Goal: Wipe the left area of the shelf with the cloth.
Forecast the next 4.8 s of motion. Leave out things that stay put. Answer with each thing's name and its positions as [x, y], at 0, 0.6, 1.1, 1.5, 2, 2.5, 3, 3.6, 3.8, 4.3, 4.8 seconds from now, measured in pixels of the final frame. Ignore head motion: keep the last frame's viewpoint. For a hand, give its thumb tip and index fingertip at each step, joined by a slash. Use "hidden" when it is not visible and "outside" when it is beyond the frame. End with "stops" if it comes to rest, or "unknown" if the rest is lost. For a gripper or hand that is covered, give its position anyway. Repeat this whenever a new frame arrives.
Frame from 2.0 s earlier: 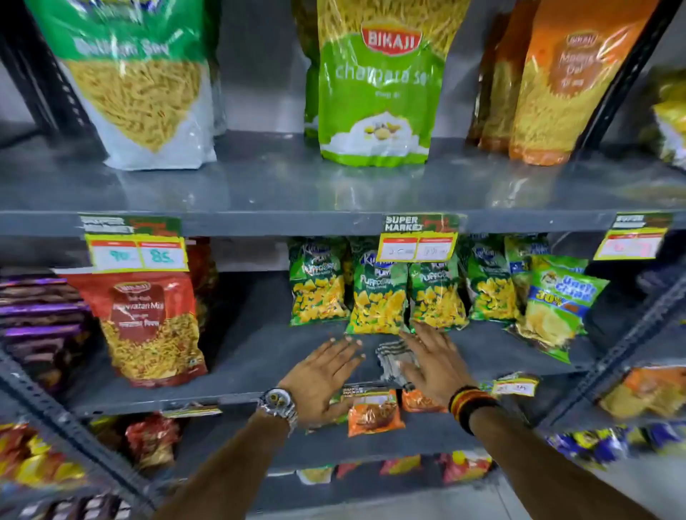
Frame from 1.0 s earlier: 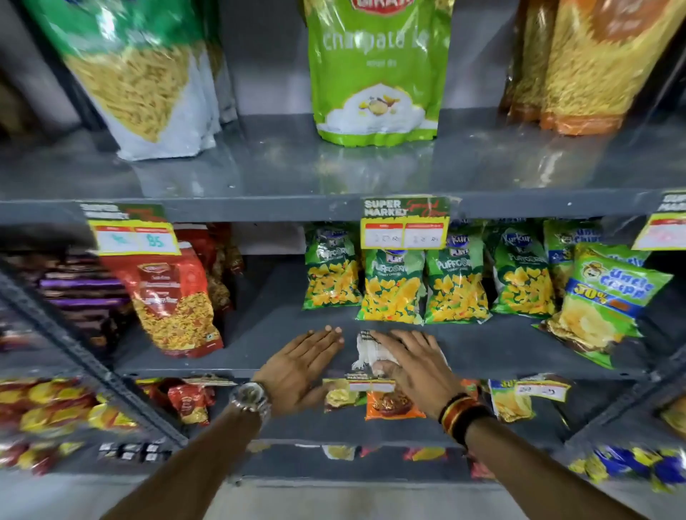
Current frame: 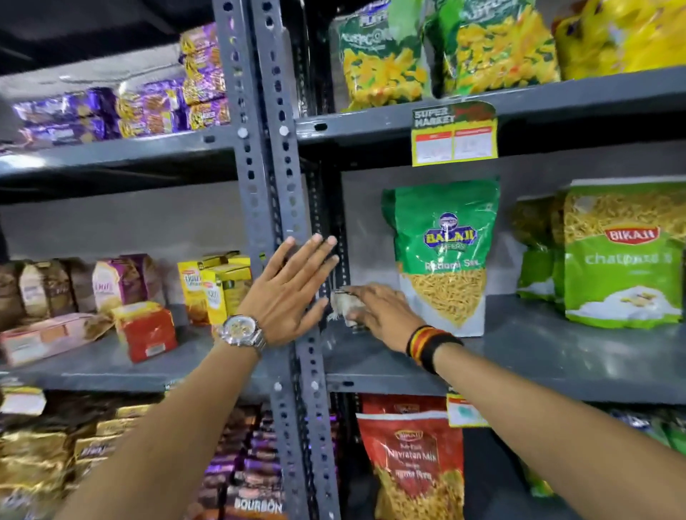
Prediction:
checked grey-white cloth: [345, 306] [347, 296] [341, 313] [349, 324] [340, 328] [340, 341] [355, 337] [370, 373] [365, 345] [370, 340] [451, 343]
right hand: [353, 311]/[346, 286] [348, 298]/[345, 286] [345, 312]/[334, 310] [343, 317]/[331, 315] [342, 327]/[332, 321] [343, 338]/[330, 332] [358, 333]/[347, 328] [373, 361]/[356, 353] [366, 337]/[354, 327] [371, 331]/[359, 322] [452, 334]/[435, 327]

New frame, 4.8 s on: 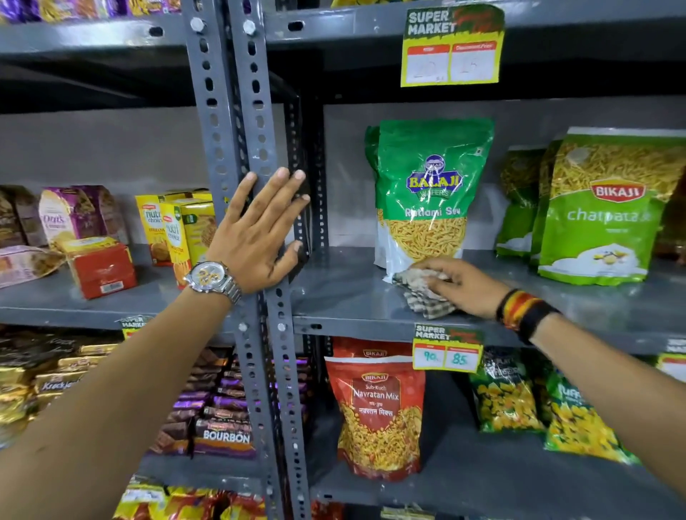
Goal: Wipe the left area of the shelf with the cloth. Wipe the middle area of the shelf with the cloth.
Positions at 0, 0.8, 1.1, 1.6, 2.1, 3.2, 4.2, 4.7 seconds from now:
checked grey-white cloth: [424, 292] [462, 295] [467, 303] [495, 289] [511, 289] [576, 321] [457, 254] [527, 274]
left hand: [297, 235]/[301, 186] [399, 319]/[398, 273] [432, 331]/[423, 284] [441, 332]/[426, 284] [443, 332]/[426, 288] [458, 332]/[434, 289] [479, 341]/[476, 291] [479, 340]/[477, 292]
right hand: [426, 283]/[410, 274] [469, 298]/[451, 279] [473, 313]/[455, 286] [503, 291]/[484, 273] [522, 287]/[496, 274] [592, 325]/[561, 307] [463, 257]/[452, 247] [539, 277]/[515, 266]

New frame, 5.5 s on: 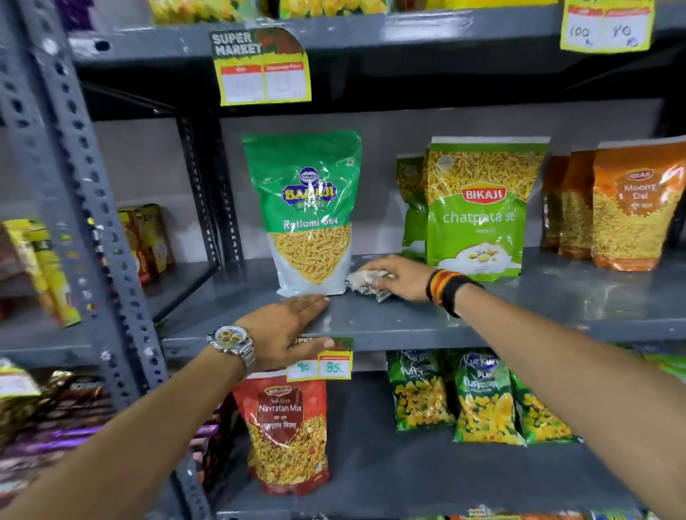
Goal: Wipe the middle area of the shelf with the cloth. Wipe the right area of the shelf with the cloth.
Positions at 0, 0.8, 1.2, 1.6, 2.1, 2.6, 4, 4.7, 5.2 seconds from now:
checked grey-white cloth: [369, 283] [437, 328] [467, 276] [476, 300] [496, 279] [591, 324] [643, 279] [500, 247] [559, 272]
left hand: [330, 341]/[326, 296] [326, 340]/[321, 297] [442, 336]/[413, 292] [452, 333]/[422, 291] [448, 335]/[421, 292] [463, 332]/[429, 291] [589, 341]/[539, 290] [583, 340]/[549, 284] [584, 340]/[548, 284]
right hand: [373, 284]/[362, 275] [445, 332]/[426, 319] [477, 278]/[461, 267] [490, 300]/[469, 288] [504, 281]/[488, 271] [603, 324]/[572, 313] [656, 282]/[625, 269] [509, 249]/[495, 240] [569, 277]/[550, 272]

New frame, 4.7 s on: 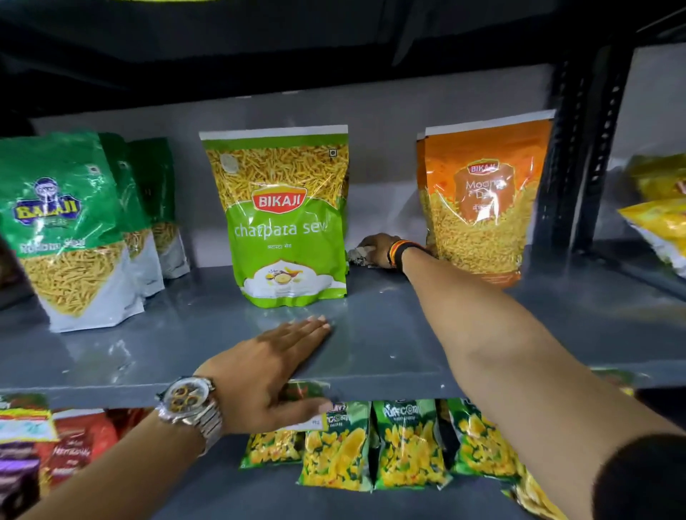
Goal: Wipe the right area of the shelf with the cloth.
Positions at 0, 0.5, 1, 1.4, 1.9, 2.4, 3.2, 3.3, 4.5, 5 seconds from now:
checked grey-white cloth: [361, 256] [373, 296] [393, 317] [411, 316] [516, 273] [482, 299] [606, 297] [591, 274] [555, 273] [620, 283]
left hand: [328, 402]/[327, 318] [327, 402]/[327, 319] [324, 406]/[324, 321] [324, 408]/[324, 323] [405, 400]/[382, 312] [459, 398]/[427, 312] [511, 397]/[462, 306] [541, 390]/[494, 302] [558, 388]/[505, 304] [539, 383]/[505, 307]
right hand: [367, 259]/[359, 248] [382, 303]/[366, 296] [399, 320]/[383, 308] [417, 320]/[401, 300] [525, 272]/[504, 258] [491, 301]/[469, 284] [615, 296]/[585, 284] [601, 273]/[578, 266] [563, 281]/[546, 264] [643, 290]/[629, 284]

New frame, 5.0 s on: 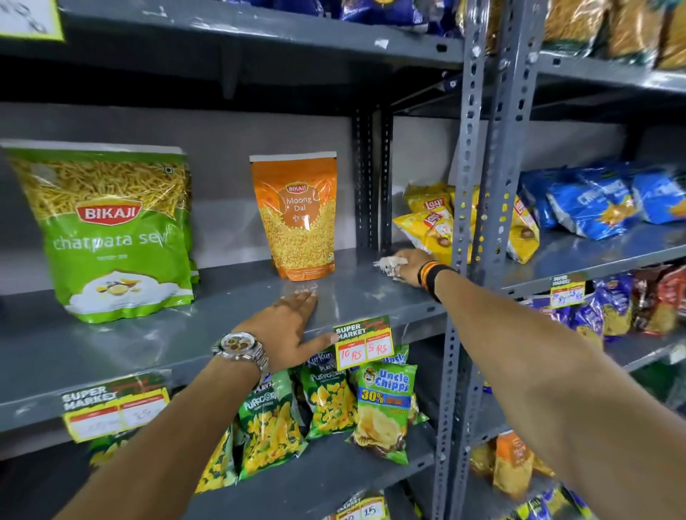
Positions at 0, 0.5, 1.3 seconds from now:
checked grey-white cloth: [390, 266] [367, 278] [376, 327]
left hand: [334, 334]/[317, 288] [334, 334]/[315, 289] [321, 353]/[301, 305]
right hand: [399, 268]/[396, 266] [373, 278]/[366, 273] [386, 329]/[367, 314]

